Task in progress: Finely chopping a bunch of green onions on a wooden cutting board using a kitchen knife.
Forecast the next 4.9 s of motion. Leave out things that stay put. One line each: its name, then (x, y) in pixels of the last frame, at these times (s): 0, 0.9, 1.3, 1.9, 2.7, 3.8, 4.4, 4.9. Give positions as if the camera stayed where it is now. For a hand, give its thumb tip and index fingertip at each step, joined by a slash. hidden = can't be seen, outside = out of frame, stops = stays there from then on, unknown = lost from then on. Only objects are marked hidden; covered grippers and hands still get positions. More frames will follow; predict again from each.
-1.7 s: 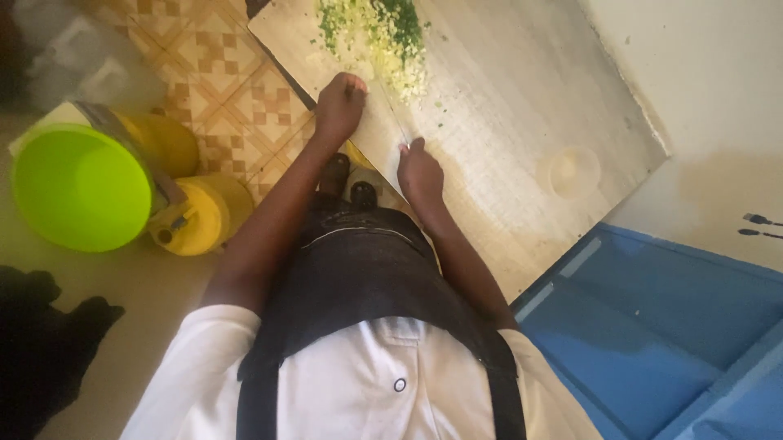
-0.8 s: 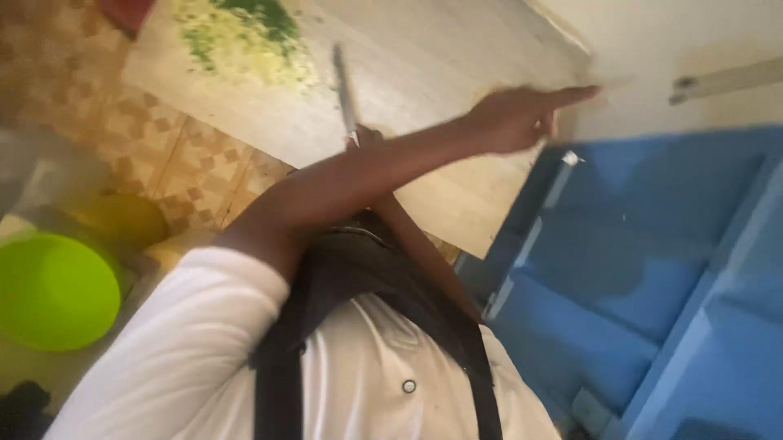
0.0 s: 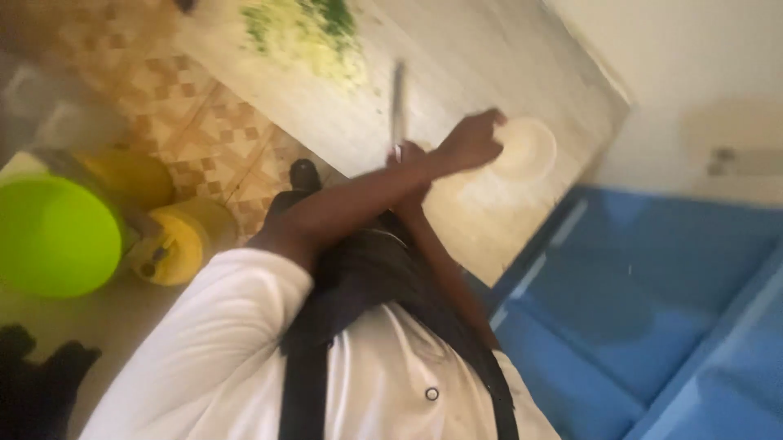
kitchen knife: (398, 122) (305, 59) (365, 27) (313, 59) (278, 7) (313, 72) (307, 87) (323, 68)
small clear plastic cup: (524, 149) (213, 179) (205, 172) (217, 159) (226, 157) (242, 150) (256, 155) (265, 157)
pile of chopped green onions: (312, 33) (312, 33) (312, 33) (274, 52) (282, 57) (272, 66) (275, 82) (270, 81)
left hand: (495, 141)/(498, 111) (184, 187)/(168, 179) (172, 168)/(164, 173) (174, 151)/(180, 167) (198, 162)/(192, 154) (208, 145)/(209, 154) (237, 164)/(220, 150) (234, 142)/(244, 157)
right hand: (420, 153)/(427, 153) (310, 106)/(312, 91) (387, 60)/(382, 45) (328, 63)/(335, 61) outside/(293, 4) (340, 85)/(334, 76) (339, 92)/(333, 83) (335, 93)/(344, 86)

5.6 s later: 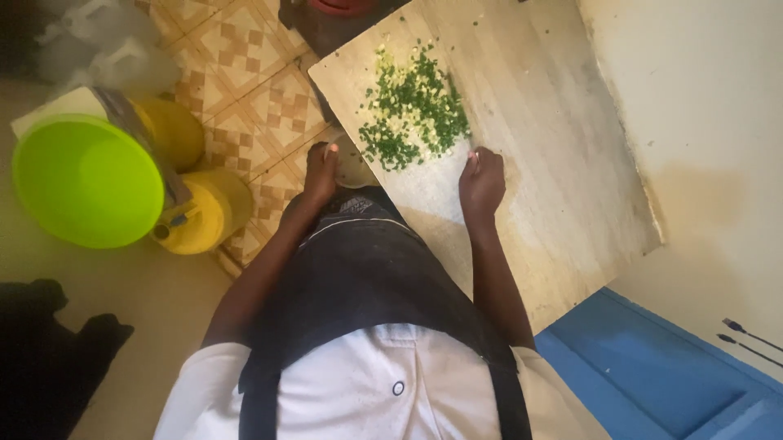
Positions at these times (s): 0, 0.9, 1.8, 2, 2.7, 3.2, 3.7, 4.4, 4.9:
kitchen knife: (465, 125) (448, 144) (455, 104) (512, 84) (470, 22) (384, 66) (374, 101) (352, 129) (446, 55)
small clear plastic cup: (349, 161) (367, 180) (356, 172) (353, 163) (337, 147) (341, 148) (346, 148) (345, 155) (344, 148)
pile of chopped green onions: (414, 110) (408, 112) (404, 108) (402, 110) (402, 110) (403, 114) (394, 128) (390, 139) (400, 131)
left hand: (337, 147)/(336, 150) (355, 160)/(349, 160) (342, 154)/(346, 166) (337, 146)/(337, 156) (317, 129)/(317, 141) (316, 129)/(328, 133) (321, 134)/(331, 124) (315, 143)/(331, 153) (318, 144)/(333, 144)
right hand: (470, 155)/(474, 150) (434, 178)/(435, 182) (465, 137)/(462, 140) (522, 118)/(516, 115) (488, 46)/(485, 44) (442, 75)/(419, 82) (417, 96)/(400, 95) (389, 117)/(380, 117) (481, 76)/(463, 68)

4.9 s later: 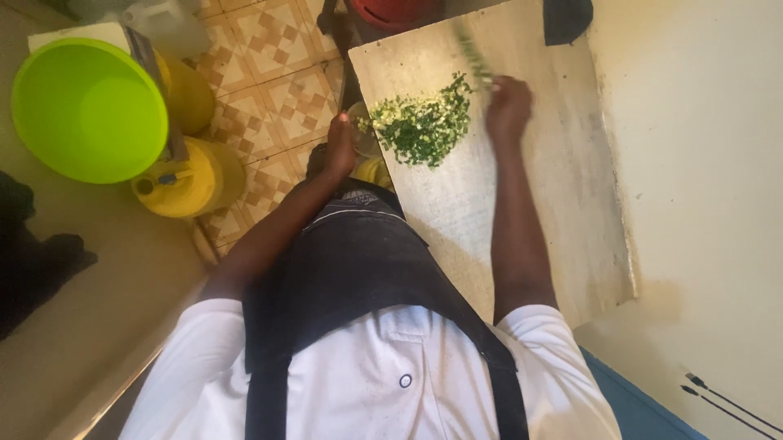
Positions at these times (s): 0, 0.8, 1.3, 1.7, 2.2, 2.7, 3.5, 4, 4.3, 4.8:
kitchen knife: (478, 66) (419, 88) (394, 93) (387, 95) (381, 96) (375, 100) (420, 90) (476, 111) (448, 94) (404, 89)
pile of chopped green onions: (421, 126) (412, 128) (401, 130) (399, 129) (394, 127) (391, 129) (411, 134) (411, 134) (414, 128) (402, 127)
left hand: (342, 118)/(355, 124) (345, 113)/(345, 112) (345, 115)/(353, 115) (346, 115)/(350, 109) (344, 114)/(354, 110) (345, 114)/(355, 114) (341, 121)/(345, 113) (347, 115)/(347, 112) (352, 113)/(350, 118) (343, 117)/(355, 117)
right hand: (506, 93)/(491, 82) (447, 102)/(442, 101) (430, 105)/(422, 105) (432, 107)/(414, 112) (432, 115)/(409, 109) (427, 117)/(406, 107) (452, 104)/(443, 106) (495, 138)/(490, 132) (464, 124)/(461, 120) (440, 105)/(426, 101)

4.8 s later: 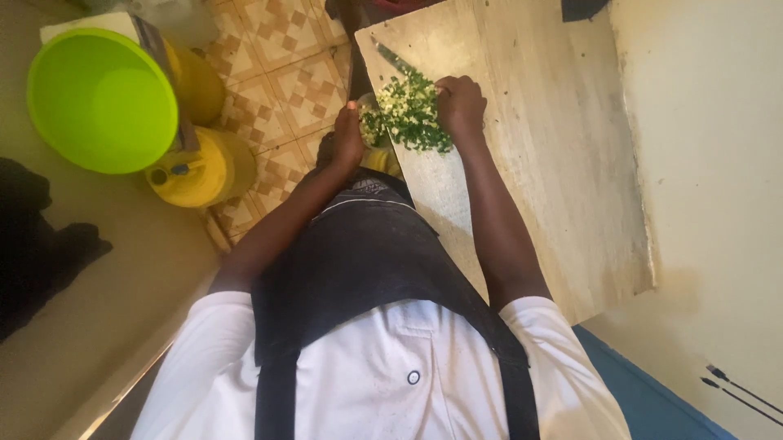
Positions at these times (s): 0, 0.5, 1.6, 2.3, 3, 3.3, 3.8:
kitchen knife: (411, 73) (398, 76) (378, 84) (371, 91) (424, 79) (496, 110) (441, 85)
pile of chopped green onions: (410, 114) (402, 114) (393, 117) (391, 119) (413, 122) stops
right hand: (449, 90)/(435, 86) (436, 88)/(419, 89) (432, 95)/(406, 92) (423, 100)/(401, 97) (458, 88)/(443, 89) (511, 139)/(504, 129) (465, 120)/(453, 128)

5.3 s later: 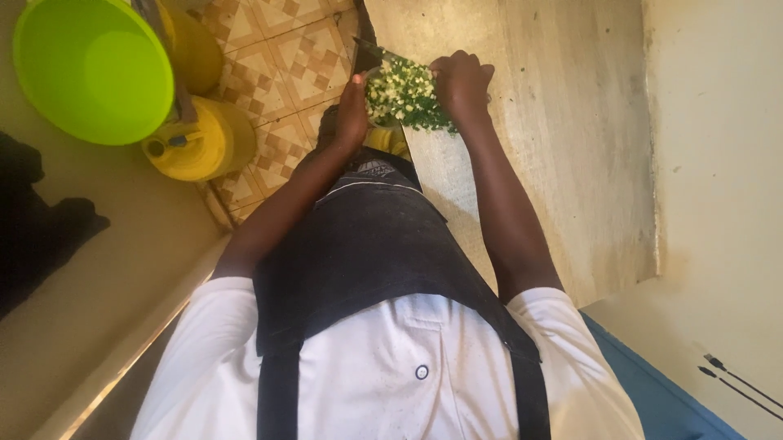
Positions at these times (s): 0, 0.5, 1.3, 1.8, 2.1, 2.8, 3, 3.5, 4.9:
kitchen knife: (403, 61) (395, 60) (389, 67) (381, 72) (380, 73) (413, 61) (469, 57) (468, 88) (389, 74)
small clear plastic cup: (382, 98) (383, 102) (380, 98) (381, 103) (382, 103) (383, 103) (384, 105) (388, 114) (382, 105)
pile of chopped green onions: (405, 95) (404, 97) (400, 98) (398, 101) (397, 102) (410, 103) (410, 103) (419, 104) (399, 104)
left hand: (354, 77)/(370, 73) (359, 80)/(381, 78) (355, 77)/(375, 74) (357, 82)/(377, 82) (357, 82)/(375, 82) (359, 84)/(375, 84) (361, 85)/(381, 82) (366, 91)/(387, 91) (355, 82)/(376, 84)
right hand: (462, 83)/(432, 89) (453, 83)/(435, 87) (450, 78)/(419, 81) (444, 88)/(414, 81) (435, 78)/(411, 85) (445, 67)/(429, 69) (496, 81)/(482, 71) (481, 118)/(472, 113) (440, 83)/(417, 95)

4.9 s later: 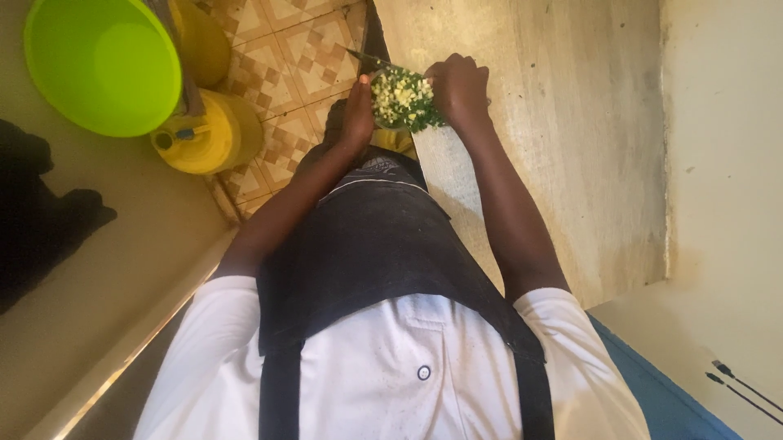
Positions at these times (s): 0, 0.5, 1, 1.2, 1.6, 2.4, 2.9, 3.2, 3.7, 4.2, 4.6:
kitchen knife: (395, 68) (415, 54) (495, 89) (490, 97) (446, 68) (397, 69) (383, 82) (425, 64) (478, 108) (443, 85) (429, 84)
small clear plastic cup: (388, 100) (386, 99) (392, 111) (396, 119) (394, 120) (388, 106) (387, 105) (387, 108) (394, 117) stops
pile of chopped green onions: (405, 99) (418, 103) (418, 103) (418, 103) (420, 104) (403, 104) (398, 106) (415, 108) (415, 108) (412, 109) (404, 110)
left hand: (361, 76)/(382, 79) (361, 77)/(381, 78) (374, 85)/(386, 85) (385, 85)/(384, 87) (377, 87)/(373, 90) (359, 83)/(385, 82) (358, 84)/(374, 84) (362, 87)/(377, 82) (379, 88)/(379, 89) stops
right hand: (448, 79)/(423, 90) (453, 59)/(437, 65) (513, 123)/(505, 114) (494, 132)/(491, 123) (464, 102)/(460, 95) (446, 87)/(437, 97) (435, 84)/(422, 104) (456, 77)/(448, 85) (483, 135)/(478, 137) (442, 122)/(441, 125) (428, 124)/(428, 128)

